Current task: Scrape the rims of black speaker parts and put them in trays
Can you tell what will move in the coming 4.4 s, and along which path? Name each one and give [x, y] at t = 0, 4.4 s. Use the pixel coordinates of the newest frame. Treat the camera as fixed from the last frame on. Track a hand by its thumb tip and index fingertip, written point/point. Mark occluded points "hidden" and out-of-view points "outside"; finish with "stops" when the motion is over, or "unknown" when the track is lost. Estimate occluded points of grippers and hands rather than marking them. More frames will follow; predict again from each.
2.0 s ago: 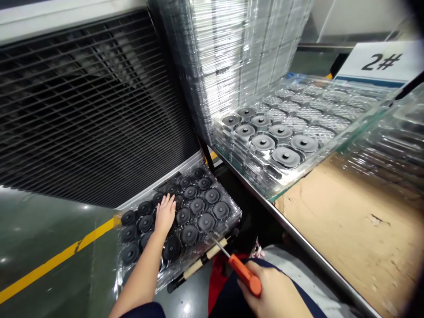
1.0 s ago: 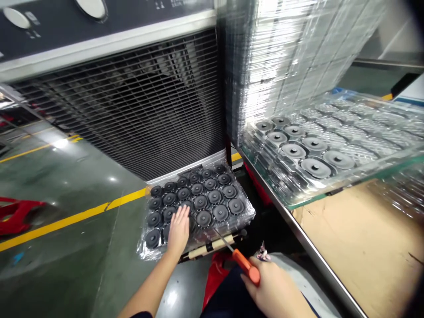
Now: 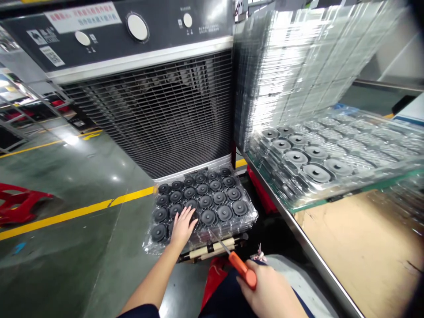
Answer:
left hand: [196, 220]/[195, 210] outside
right hand: [246, 279]/[243, 279] outside

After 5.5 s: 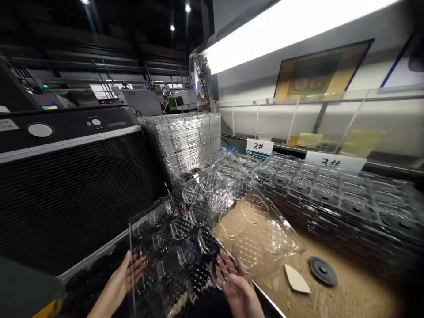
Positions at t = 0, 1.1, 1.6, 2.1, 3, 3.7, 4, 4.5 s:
empty clear plastic tray: [209, 234] [128, 269] [129, 258] [175, 233] stops
black speaker part: [323, 270] [323, 270] [323, 270] [323, 270] [292, 312] [271, 283] [291, 238] [334, 195]
right hand: [236, 273]/[235, 251] [187, 236]/[191, 234] [185, 237]/[188, 230] [287, 256]/[294, 247] outside/[309, 276] [276, 297]/[293, 258] [295, 228]/[306, 209] [349, 168]/[355, 152]

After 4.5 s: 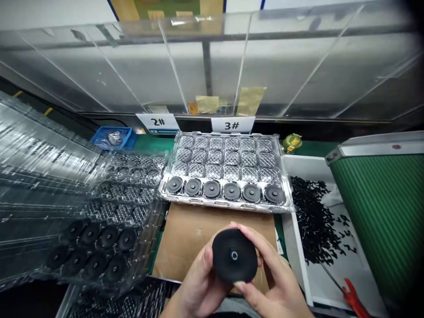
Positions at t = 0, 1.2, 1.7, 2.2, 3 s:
black speaker part: [234, 256] hidden hidden [263, 303] outside
black speaker part: hidden outside outside outside [245, 239]
black speaker part: hidden hidden hidden [376, 230] [228, 233]
right hand: [239, 280]/[243, 232] outside outside [401, 262]/[413, 235] [243, 241]/[244, 227]

